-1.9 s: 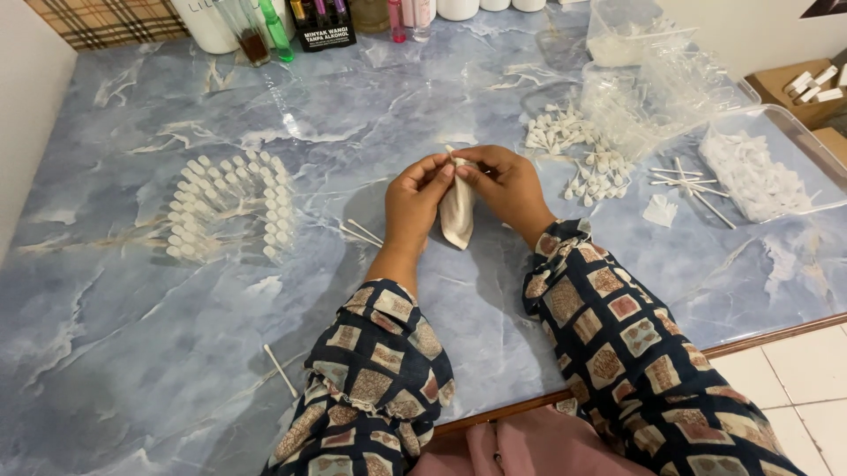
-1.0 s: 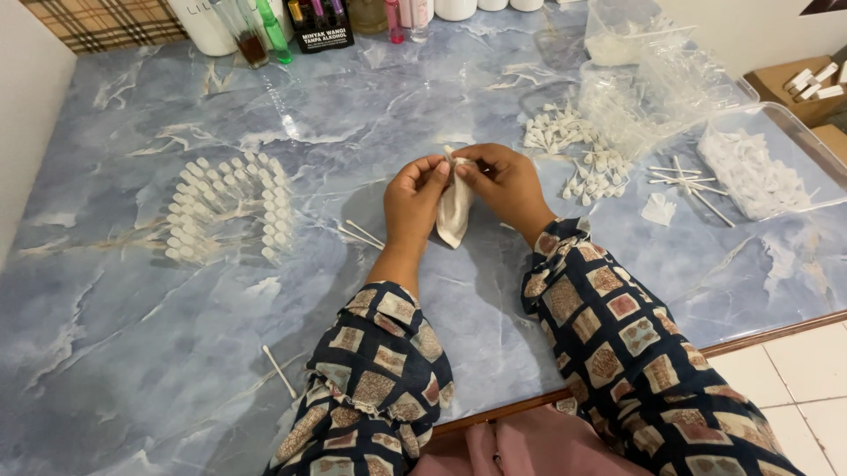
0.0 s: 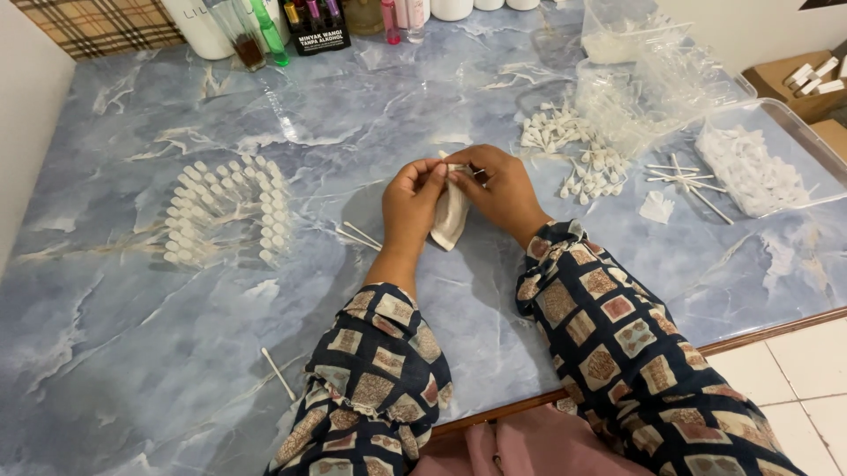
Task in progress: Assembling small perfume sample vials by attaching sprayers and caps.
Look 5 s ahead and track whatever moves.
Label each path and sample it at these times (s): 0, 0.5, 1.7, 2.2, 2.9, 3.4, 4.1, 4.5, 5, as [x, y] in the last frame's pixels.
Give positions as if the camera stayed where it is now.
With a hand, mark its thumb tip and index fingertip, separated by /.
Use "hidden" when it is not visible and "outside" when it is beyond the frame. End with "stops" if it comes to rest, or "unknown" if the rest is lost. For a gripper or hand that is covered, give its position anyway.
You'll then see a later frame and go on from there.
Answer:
cream wiping cloth: [449, 214] [453, 207] [451, 211] [459, 214] [459, 212] [465, 213] [459, 212] [464, 214] [460, 239]
small clear sample vial: [443, 163] [447, 159] [443, 161] [449, 160] [450, 160] [447, 163] [449, 161] [452, 163] [420, 160]
left hand: [445, 167]/[443, 162] [442, 171]/[441, 160] [444, 170]/[444, 159] [447, 171]/[443, 160] [446, 172]/[445, 159] [446, 173]/[444, 160] [447, 168]/[446, 155] [451, 170]/[451, 156] [418, 162]/[420, 147]
right hand: [448, 173]/[447, 157] [459, 164]/[459, 153] [449, 170]/[448, 152] [456, 170]/[455, 157] [452, 165]/[450, 154] [456, 169]/[454, 154] [455, 162]/[456, 151] [454, 169]/[456, 159] [436, 207]/[432, 196]

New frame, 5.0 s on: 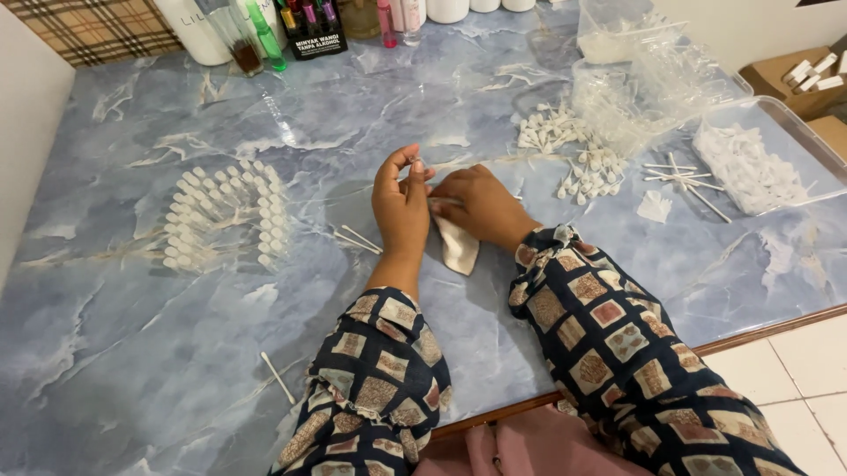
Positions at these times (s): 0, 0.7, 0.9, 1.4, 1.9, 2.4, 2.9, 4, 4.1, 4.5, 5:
small clear sample vial: [416, 163] [446, 179] stops
white cotton swab: hidden [484, 196] [492, 177] [466, 164] [455, 169] stops
left hand: [414, 165]/[415, 149] [453, 184]/[452, 160] [450, 189]/[447, 163] [452, 192]/[451, 173] [443, 185]/[441, 165] stops
right hand: [433, 208]/[428, 198] [497, 189]/[504, 188] [503, 176]/[504, 175] [484, 173]/[486, 174] [462, 185]/[459, 169] [463, 174]/[460, 173] stops

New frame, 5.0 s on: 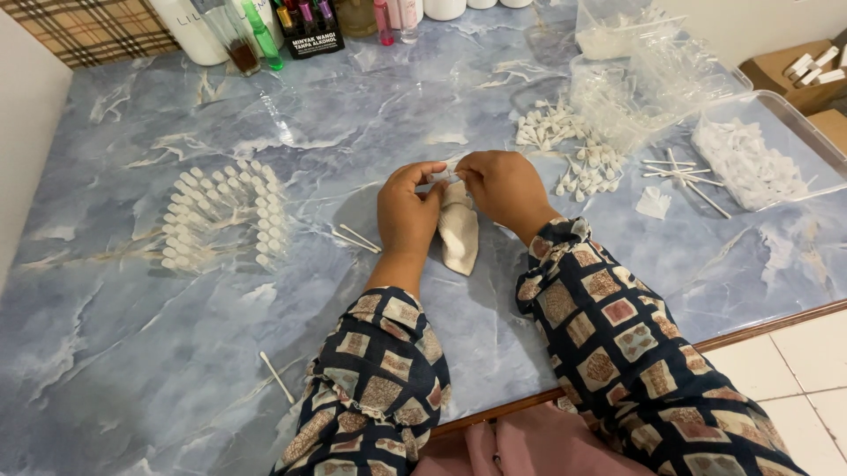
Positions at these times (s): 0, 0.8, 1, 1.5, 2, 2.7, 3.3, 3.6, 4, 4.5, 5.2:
small clear sample vial: [439, 176] [440, 174] [441, 175] [441, 173] [437, 174] [431, 177] [437, 178] [437, 183] [436, 183] [420, 162] hidden
white cotton swab: [453, 171] [453, 169] [456, 169] [453, 168] [455, 161] [494, 159] hidden hidden hidden [468, 206] hidden
left hand: [443, 184]/[443, 166] [444, 184]/[444, 166] [445, 185]/[445, 167] [445, 183]/[444, 167] [443, 184]/[441, 166] [442, 184]/[437, 165] [449, 185]/[446, 166] [448, 189]/[446, 170] [446, 190]/[440, 165] [429, 164]/[416, 132] [505, 149]/[519, 134]
right hand: [466, 172]/[462, 171] [465, 171]/[461, 170] [469, 171]/[465, 169] [464, 170]/[460, 168] [470, 164]/[468, 161] [487, 162]/[485, 158] [472, 206]/[467, 198] [470, 210]/[457, 196] [470, 211]/[456, 194] [513, 144]/[507, 135] [524, 150]/[517, 146]

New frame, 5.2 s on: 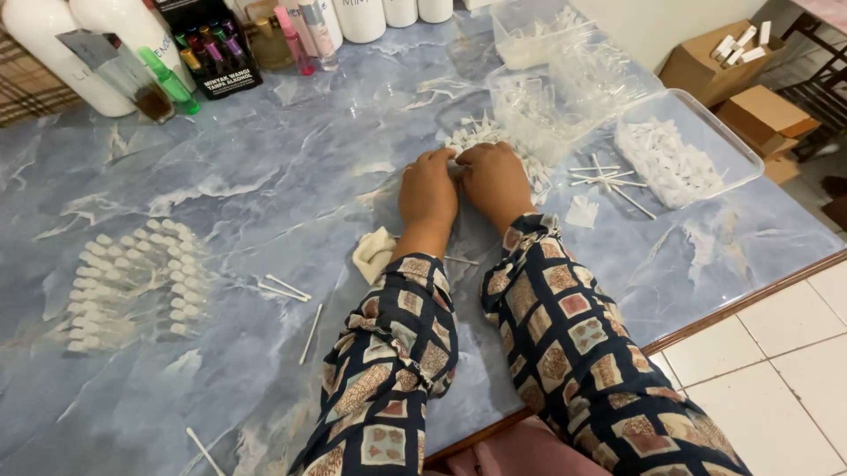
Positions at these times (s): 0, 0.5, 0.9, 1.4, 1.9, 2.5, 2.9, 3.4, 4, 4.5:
small clear sample vial: hidden hidden [410, 178] [370, 225] [369, 222] [364, 221] [367, 221] [366, 220] [369, 222] [358, 216]
small white sprayer: hidden [454, 160] [417, 177] [376, 216] [380, 209] [375, 206] [375, 206] [376, 202] [375, 212] [359, 204]
left hand: [441, 171]/[454, 155] [448, 166]/[449, 156] [415, 185]/[412, 167] [375, 232]/[370, 209] [373, 224]/[373, 209] [371, 225]/[369, 207] [375, 225]/[371, 210] [373, 225]/[369, 208] [375, 230]/[373, 216] [358, 221]/[360, 204]
right hand: [463, 169]/[456, 166] [462, 166]/[458, 163] [429, 178]/[426, 178] [383, 213]/[386, 212] [387, 205]/[384, 204] [385, 204]/[383, 203] [382, 203]/[379, 201] [390, 202]/[374, 191] [385, 205]/[367, 189] [410, 228]/[413, 221]

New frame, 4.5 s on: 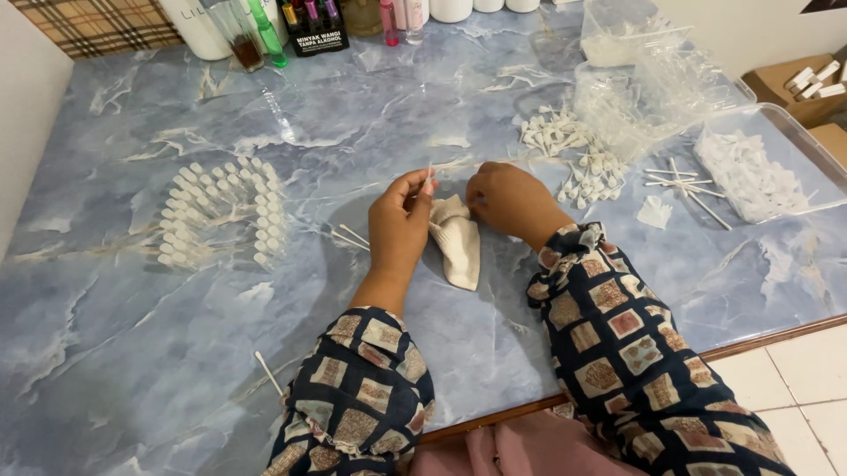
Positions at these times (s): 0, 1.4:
small clear sample vial: [429, 185] [409, 180]
small white sprayer: [431, 173] [407, 176]
left hand: [428, 191]/[433, 174] [412, 178]/[410, 172]
right hand: [472, 207]/[475, 201] [454, 183]/[456, 180]

